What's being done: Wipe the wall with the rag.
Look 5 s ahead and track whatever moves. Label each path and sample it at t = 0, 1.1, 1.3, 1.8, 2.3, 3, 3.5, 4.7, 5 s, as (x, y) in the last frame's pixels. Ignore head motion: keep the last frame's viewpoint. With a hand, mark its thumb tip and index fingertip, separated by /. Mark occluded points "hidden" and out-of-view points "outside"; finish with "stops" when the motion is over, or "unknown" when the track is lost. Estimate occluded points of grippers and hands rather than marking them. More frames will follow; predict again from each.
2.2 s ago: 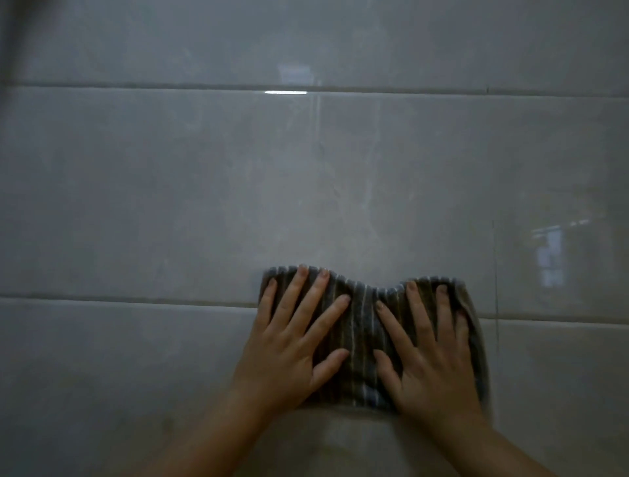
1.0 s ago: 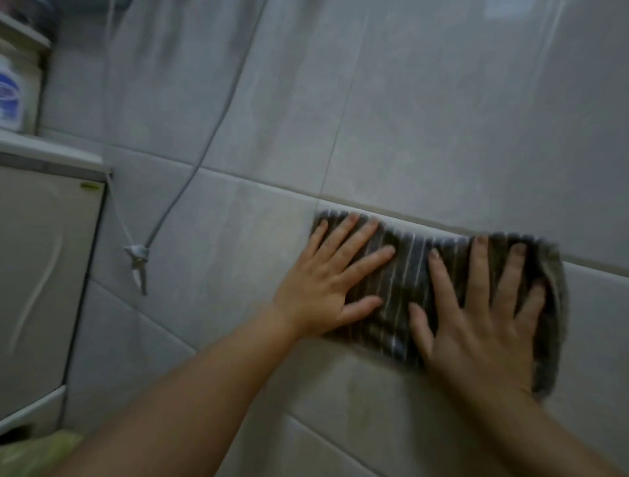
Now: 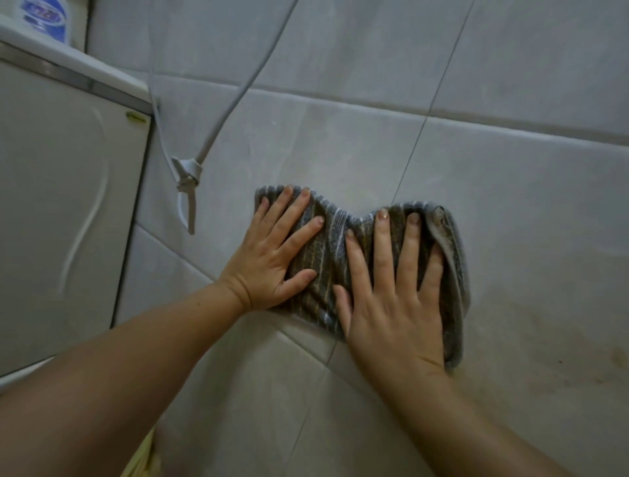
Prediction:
gray-brown striped rag: (344, 270) (473, 325) (522, 387) outside outside outside hidden (406, 351) (401, 378)
left hand: (318, 261)/(318, 211) (439, 316)/(443, 256) (479, 373)/(479, 301) outside outside outside outside (380, 332)/(387, 277) (383, 370)/(383, 313)
right hand: (343, 283)/(361, 231) (480, 344)/(498, 281) (541, 411)/(558, 339) outside outside unknown

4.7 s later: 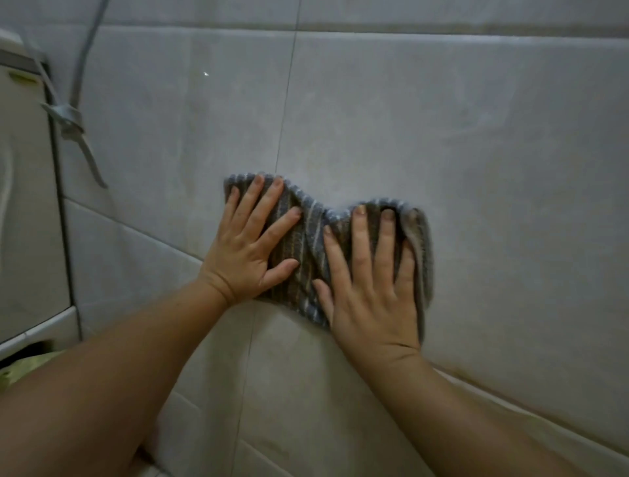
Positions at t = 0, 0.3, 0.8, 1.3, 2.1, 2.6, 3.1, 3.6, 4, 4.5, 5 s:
gray-brown striped rag: (316, 258) (316, 281) (439, 341) outside outside hidden hidden hidden hidden hidden hidden
left hand: (298, 248)/(296, 199) (304, 279)/(297, 231) (417, 339)/(415, 284) outside outside outside unknown
right hand: (324, 275)/(339, 223) (332, 299)/(339, 250) (453, 363)/(465, 309) outside outside unknown

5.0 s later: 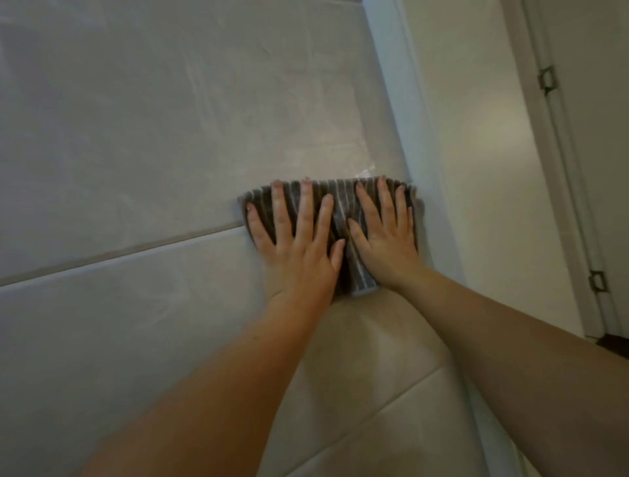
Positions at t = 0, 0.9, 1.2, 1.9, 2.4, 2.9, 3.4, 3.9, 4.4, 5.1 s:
gray-brown striped rag: (340, 232) (246, 369) (109, 451) outside (338, 385) (368, 393) outside outside (294, 476) (395, 432)
left hand: (339, 238)/(323, 191) (223, 386)/(209, 326) (84, 475)/(63, 404) outside/(124, 463) (329, 404)/(310, 354) (356, 414)/(345, 362) outside outside outside/(267, 447) (384, 461)/(374, 407)
right hand: (351, 223)/(361, 183) (258, 356)/(278, 308) (137, 420)/(162, 356) outside/(168, 432) (345, 369)/(343, 328) (379, 366)/(394, 330) outside/(246, 421) outside (302, 460)/(294, 416) (406, 408)/(420, 377)

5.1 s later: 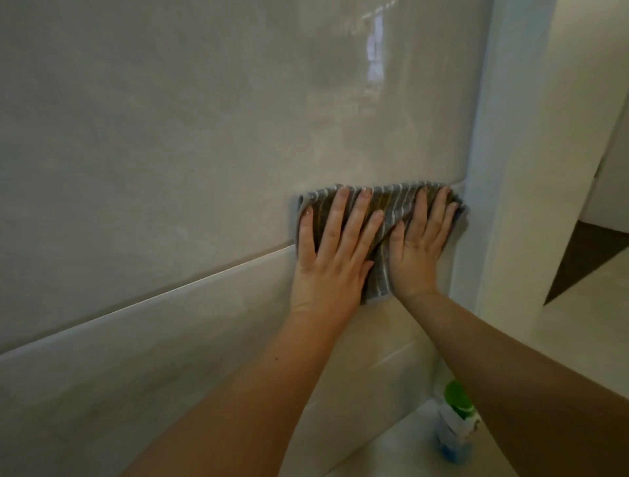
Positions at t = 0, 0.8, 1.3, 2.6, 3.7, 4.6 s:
gray-brown striped rag: (383, 238) (274, 321) (285, 314) (382, 283) (226, 356) (25, 444)
left hand: (369, 258)/(372, 206) (255, 365)/(252, 310) (260, 357)/(259, 300) (362, 326)/(365, 280) (199, 400)/(194, 348) outside
right hand: (398, 221)/(419, 197) (299, 292)/(301, 259) (315, 264)/(354, 237) (411, 247)/(439, 232) (256, 299)/(293, 266) outside

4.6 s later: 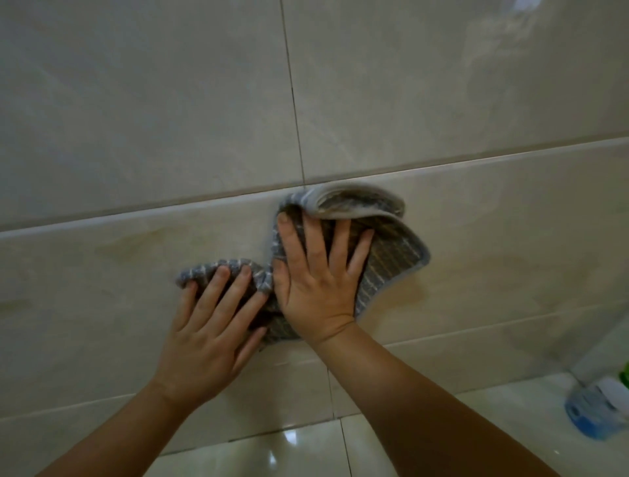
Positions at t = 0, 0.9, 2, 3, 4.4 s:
gray-brown striped rag: (295, 270) (409, 294) (380, 290) (487, 300) (582, 288)
left hand: (263, 322)/(262, 282) (369, 325)/(375, 281) (340, 301)/(353, 261) (443, 325)/(473, 286) (551, 305)/(585, 269)
right hand: (279, 259)/(290, 216) (425, 255)/(457, 223) (425, 254)/(456, 234) (537, 281)/(564, 275) outside

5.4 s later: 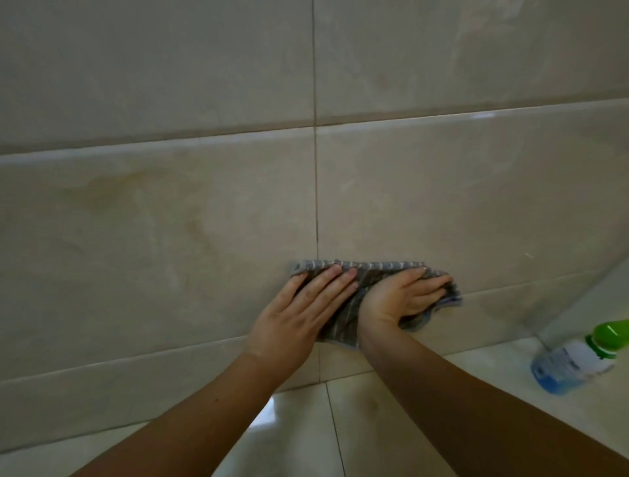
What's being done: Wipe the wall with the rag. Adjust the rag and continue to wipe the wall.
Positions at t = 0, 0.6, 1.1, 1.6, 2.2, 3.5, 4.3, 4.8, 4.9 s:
gray-brown striped rag: (362, 295) (326, 322) (351, 401) (404, 380) (478, 426) (505, 369) (532, 406) (424, 372) (433, 413)
left hand: (311, 309)/(348, 276) (316, 353)/(312, 269) (292, 300)/(380, 306) outside/(436, 331) (513, 405)/(477, 275) (337, 308)/(335, 317) (447, 281)/(507, 311) (482, 303)/(487, 307) (500, 320)/(485, 320)
right hand: (416, 271)/(446, 281) (342, 272)/(330, 273) (458, 250)/(383, 280) (519, 309)/(460, 306) (563, 202)/(559, 234) outside (581, 278)/(541, 218) (580, 263)/(500, 289) (567, 259)/(451, 290)

